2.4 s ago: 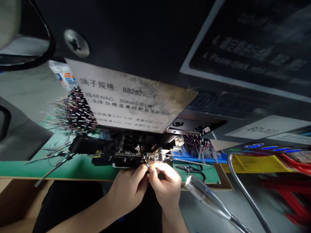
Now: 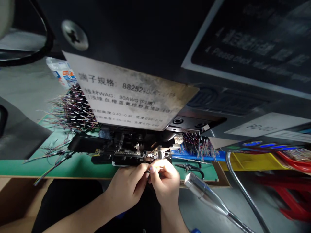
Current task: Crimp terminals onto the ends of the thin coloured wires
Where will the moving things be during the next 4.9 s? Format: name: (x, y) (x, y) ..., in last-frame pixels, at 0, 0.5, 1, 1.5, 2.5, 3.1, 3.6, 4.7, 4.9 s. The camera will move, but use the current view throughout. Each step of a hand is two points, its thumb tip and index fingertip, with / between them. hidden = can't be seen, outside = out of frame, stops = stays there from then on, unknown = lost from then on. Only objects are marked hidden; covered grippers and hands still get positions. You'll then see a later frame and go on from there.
left hand: (144, 174)/(149, 176) (144, 173)/(148, 175) (143, 172)/(150, 168) (143, 174)/(145, 180) (142, 172)/(147, 173) stops
right hand: (151, 166)/(151, 170) (151, 165)/(150, 168) (149, 165)/(148, 161) stops

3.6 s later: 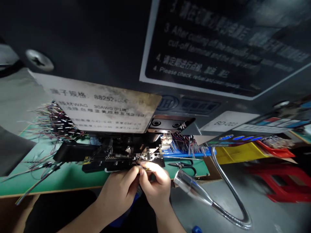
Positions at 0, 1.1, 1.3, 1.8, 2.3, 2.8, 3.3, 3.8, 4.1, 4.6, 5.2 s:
thin black cable with coloured wire ends: (140, 170) (140, 167) (139, 168) (140, 169) (140, 168) (140, 167) (140, 169) (139, 167) (139, 170) (159, 205) hidden
left hand: (136, 175)/(141, 178) (135, 173)/(141, 174) (135, 175)/(140, 177) (135, 174)/(140, 178) (136, 174)/(141, 177) (134, 174)/(140, 174) (134, 175)/(140, 176) (134, 174)/(141, 174) (134, 173)/(140, 173) (146, 204)/(151, 189) (123, 209)/(134, 200)
right hand: (142, 170)/(139, 165) (142, 167)/(139, 164) (141, 167)/(140, 165) (142, 167)/(140, 163) (143, 166)/(140, 163) (142, 165)/(141, 165) (143, 166)/(141, 168) (143, 164)/(140, 167) (142, 169)/(141, 165) (162, 204)/(162, 207) (198, 138)/(201, 142)

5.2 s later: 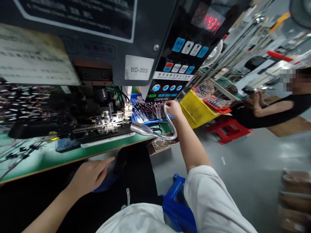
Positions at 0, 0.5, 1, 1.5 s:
thin black cable with coloured wire ends: hidden hidden outside (39, 194)
left hand: (105, 166)/(114, 158) (23, 165)/(23, 158) (2, 164)/(8, 170) (59, 191)/(57, 200)

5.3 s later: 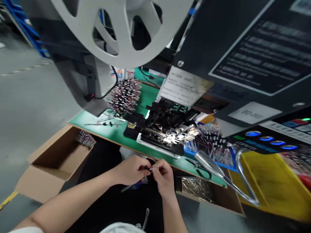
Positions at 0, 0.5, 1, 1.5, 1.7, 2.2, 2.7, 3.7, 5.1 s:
thin black cable with coloured wire ends: (146, 172) (166, 155) (165, 148) (164, 148) (165, 148) (166, 147) (165, 148) (165, 146) (167, 145)
left hand: (150, 171)/(150, 176) (173, 156)/(171, 158) (166, 149)/(167, 151) (164, 151)/(165, 154) (164, 150)/(167, 152) (165, 148)/(169, 150) (165, 149)/(168, 152) (166, 148)/(167, 151) (164, 148)/(170, 147)
right hand: (153, 167)/(155, 171) (173, 152)/(173, 152) (169, 145)/(169, 148) (169, 145)/(169, 142) (168, 146)/(168, 140) (169, 145)/(168, 142) (167, 145)/(167, 141) (168, 144)/(167, 142) (170, 142)/(170, 141)

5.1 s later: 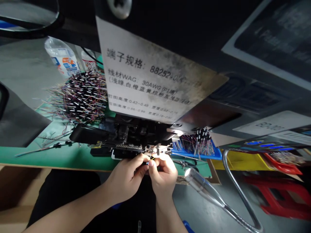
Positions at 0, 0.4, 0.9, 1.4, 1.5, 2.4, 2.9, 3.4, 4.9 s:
left hand: (145, 166)/(152, 162) (145, 167)/(152, 163) (146, 165)/(152, 163) (148, 166)/(149, 169) stops
right hand: (151, 159)/(151, 156) (151, 159)/(149, 157) (152, 159)/(151, 156) (151, 159)/(150, 163) (151, 159)/(150, 161) (150, 160)/(149, 159) (151, 161)/(151, 163) (151, 160)/(149, 156) (151, 162)/(150, 157)

